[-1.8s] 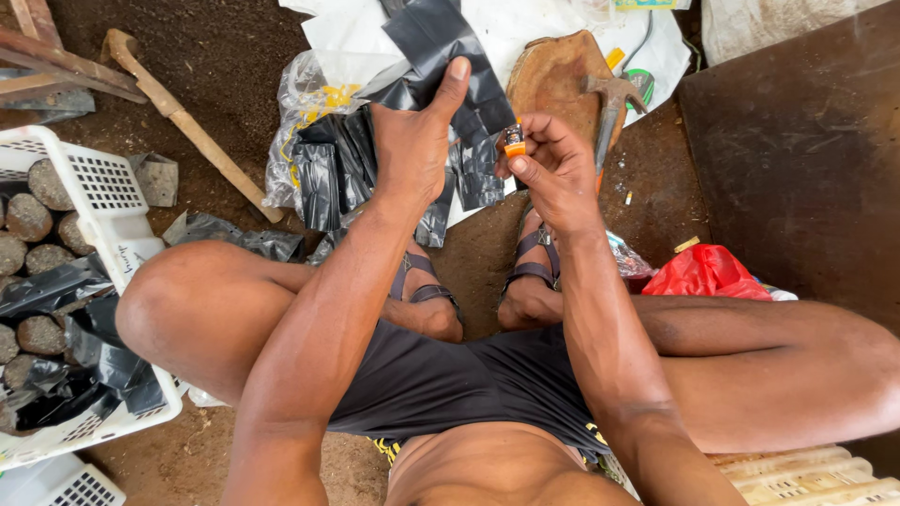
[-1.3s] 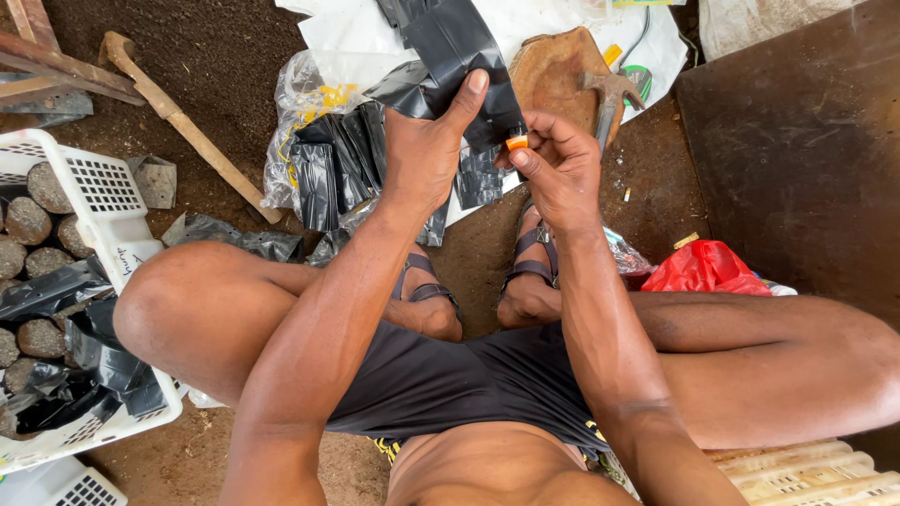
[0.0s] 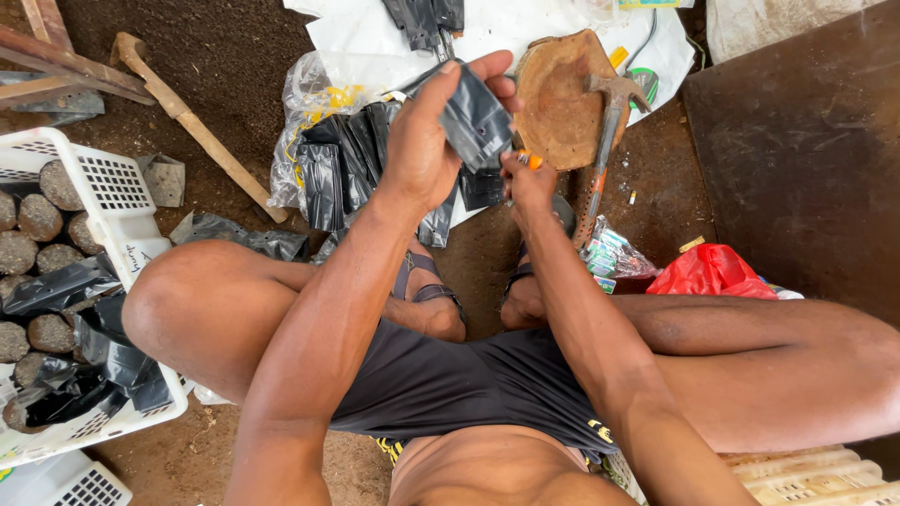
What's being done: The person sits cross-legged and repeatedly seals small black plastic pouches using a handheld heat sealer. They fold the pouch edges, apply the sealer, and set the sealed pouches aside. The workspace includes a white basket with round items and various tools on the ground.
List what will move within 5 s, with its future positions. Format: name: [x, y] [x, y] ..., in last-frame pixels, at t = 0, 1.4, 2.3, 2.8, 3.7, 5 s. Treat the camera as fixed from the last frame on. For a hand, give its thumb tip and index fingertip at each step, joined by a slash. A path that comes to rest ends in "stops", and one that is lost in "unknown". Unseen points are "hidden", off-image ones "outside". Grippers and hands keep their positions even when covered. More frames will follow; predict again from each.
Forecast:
orange stapler: [527, 160] [528, 148] [529, 149] [555, 114] [544, 109] [544, 109]
black plastic pouch: [472, 118] [477, 84] [479, 88] [455, 71] [383, 12] outside
black plastic pouch: hidden [411, 91] [416, 96] [388, 85] [318, 36] [287, 26]
left hand: [448, 70]/[501, 62] [498, 102]/[491, 94] [502, 109]/[496, 98] [469, 81]/[461, 65] [392, 15]/outside [368, 4]/outside
right hand: [500, 153]/[506, 155] [519, 161]/[527, 124] [525, 162]/[531, 125] [561, 123]/[555, 107] [487, 75]/[490, 66] [460, 70]/[483, 69]

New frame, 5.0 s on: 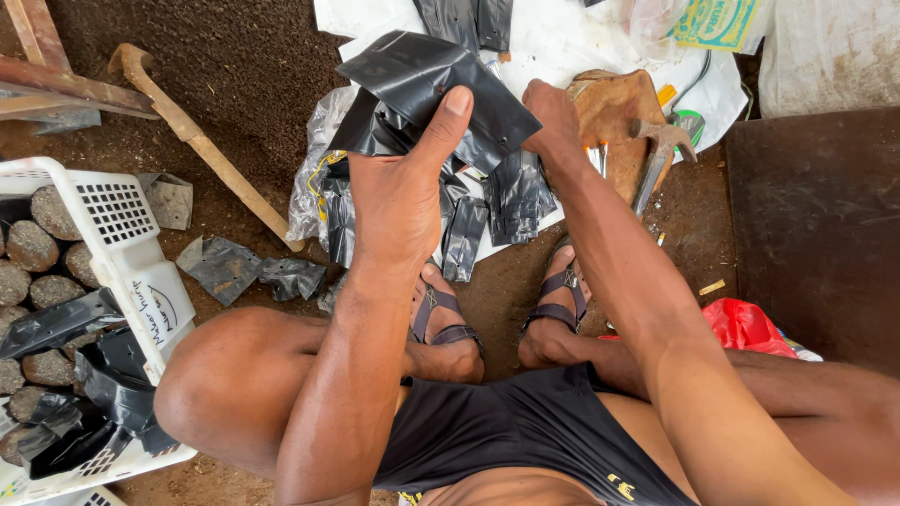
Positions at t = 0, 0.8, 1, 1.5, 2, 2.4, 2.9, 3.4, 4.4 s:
blue stapler: hidden [538, 121] [567, 193] [590, 244] [592, 257] [591, 259] [587, 255] [596, 254] [606, 251]
black plastic pouch: [443, 90] [456, 116] [491, 154] [545, 180] [554, 174] [571, 177] [573, 176] [576, 177] [578, 183]
black plastic pouch: [360, 124] [383, 138] [420, 161] [480, 177] [487, 172] [503, 176] [507, 176] stops
left hand: [459, 107]/[449, 81] [479, 120]/[466, 100] [514, 151]/[507, 138] [565, 185]/[560, 179] [573, 188]/[566, 186] [588, 203]/[580, 200] [591, 205]/[582, 202] [596, 213]/[586, 211] [583, 247]/[579, 222]
right hand: [505, 106]/[529, 105] [519, 128]/[534, 125] [551, 207]/[570, 197] [571, 247]/[594, 247] [576, 282]/[610, 230] [599, 278]/[602, 218] [592, 276]/[589, 227] [603, 278]/[591, 232] [611, 273]/[599, 233]

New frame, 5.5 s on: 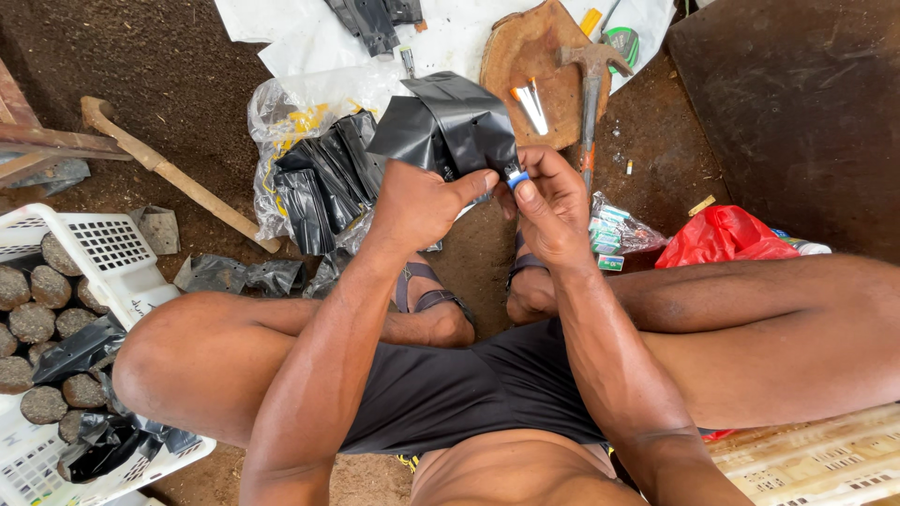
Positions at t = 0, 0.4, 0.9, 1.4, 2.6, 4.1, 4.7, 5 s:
blue stapler: [516, 176] [515, 174] [532, 167] [556, 138] [468, 159] [473, 155] [501, 149] [490, 164]
black plastic pouch: [470, 121] [461, 132] [450, 122] [483, 92] hidden hidden hidden hidden
black plastic pouch: [405, 132] [409, 153] [382, 143] [369, 107] [394, 93] [415, 107] [471, 126] [460, 130]
left hand: [495, 177]/[484, 154] [495, 187]/[492, 164] [477, 144]/[474, 136] [404, 92]/[436, 91] [433, 109]/[448, 111] [447, 121]/[460, 119] [364, 86]/[355, 64] [378, 85]/[375, 74]
right hand: [524, 183]/[508, 162] [516, 179]/[520, 177] [497, 201]/[514, 158] [517, 139]/[523, 140] [470, 172]/[462, 136] [475, 166]/[471, 139] [479, 145]/[486, 148] [465, 171]/[508, 150]

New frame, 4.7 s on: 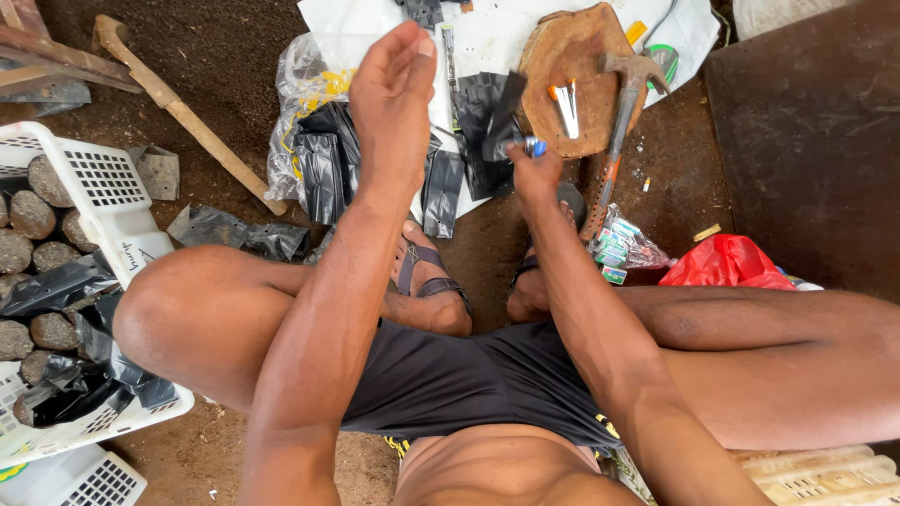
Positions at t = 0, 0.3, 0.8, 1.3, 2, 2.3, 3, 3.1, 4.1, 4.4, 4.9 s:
blue stapler: [529, 148] [514, 161] [492, 148] [496, 146] [636, 116] [709, 141] [696, 130] [663, 116] [540, 135] [560, 137] [520, 197]
pile of folded black pouches: [482, 141] [482, 141] [477, 122] [482, 121] [606, 94] [691, 125] [684, 137] [708, 251] stops
stack of flat black pouches: [440, 194] [440, 194] [440, 194] [440, 194] [440, 194] [440, 194] [445, 189] [446, 190] [477, 202] [501, 201] [457, 227]
left hand: [425, 56]/[416, 33] [437, 58]/[431, 47] [443, 61]/[438, 56] [448, 75]/[437, 71] [431, 180]/[416, 177] [434, 203]/[416, 197] [437, 199]/[419, 193] [438, 197]/[422, 197] [453, 79]/[510, 56] [475, 91]/[528, 86] [427, 77]/[497, 86]
right hand: [508, 140]/[513, 144] [488, 164]/[534, 150] [468, 168]/[510, 146] [482, 163]/[497, 152] [585, 141]/[603, 113] [657, 141]/[696, 140] [667, 117]/[697, 123] [643, 94]/[658, 98] [499, 133]/[495, 128] [513, 129]/[512, 118] [480, 202]/[479, 175]

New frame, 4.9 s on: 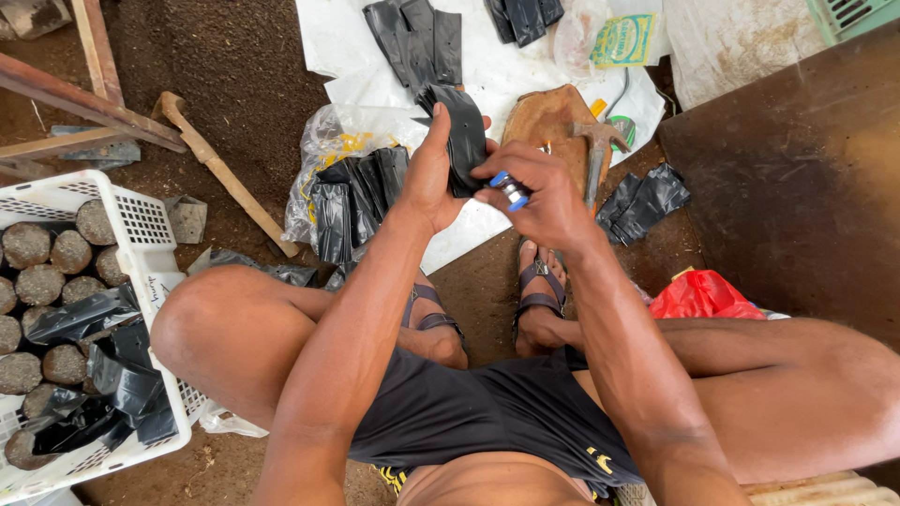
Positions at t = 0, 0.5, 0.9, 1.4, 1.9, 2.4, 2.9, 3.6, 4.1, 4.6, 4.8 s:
blue stapler: [509, 191] [513, 194] [519, 197] [567, 166] [551, 177] [550, 172] [591, 154] [552, 172] [571, 156] [579, 150] [557, 172]
stack of flat black pouches: [461, 138] [477, 140] [505, 139] [527, 132] [520, 117] [508, 118] [519, 144] [525, 124] [523, 147] [532, 145] [513, 136]
left hand: [434, 105]/[489, 118] [473, 127]/[490, 129] [496, 148]/[495, 92] [496, 182]/[509, 97] [498, 169]/[491, 91] [504, 159]/[489, 97] [501, 144]/[489, 95] [493, 151]/[497, 125] [498, 139]/[490, 126] [507, 140]/[496, 135] [514, 153]/[491, 123]
right hand: [476, 197]/[476, 171] [490, 198]/[496, 190] [495, 210]/[509, 193] [520, 178]/[531, 173] [517, 166]/[526, 155] [514, 159]/[532, 151] [546, 141]/[559, 138] [516, 166]/[537, 143] [525, 149]/[542, 144] [538, 136]/[549, 137] [518, 159]/[539, 158]

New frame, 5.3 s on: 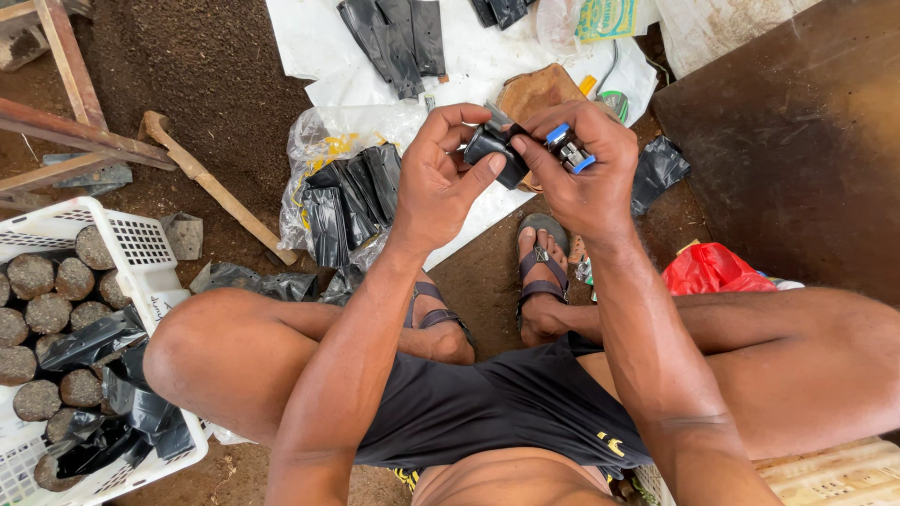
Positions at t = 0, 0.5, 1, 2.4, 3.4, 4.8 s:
blue stapler: [568, 149] [555, 155] [546, 158] [561, 160] [559, 153] [561, 161]
right hand: [517, 139]/[537, 138] [507, 172]/[512, 133] [507, 161]/[529, 149] [510, 168]/[520, 152] [513, 151]/[534, 149] [511, 150]/[538, 155]

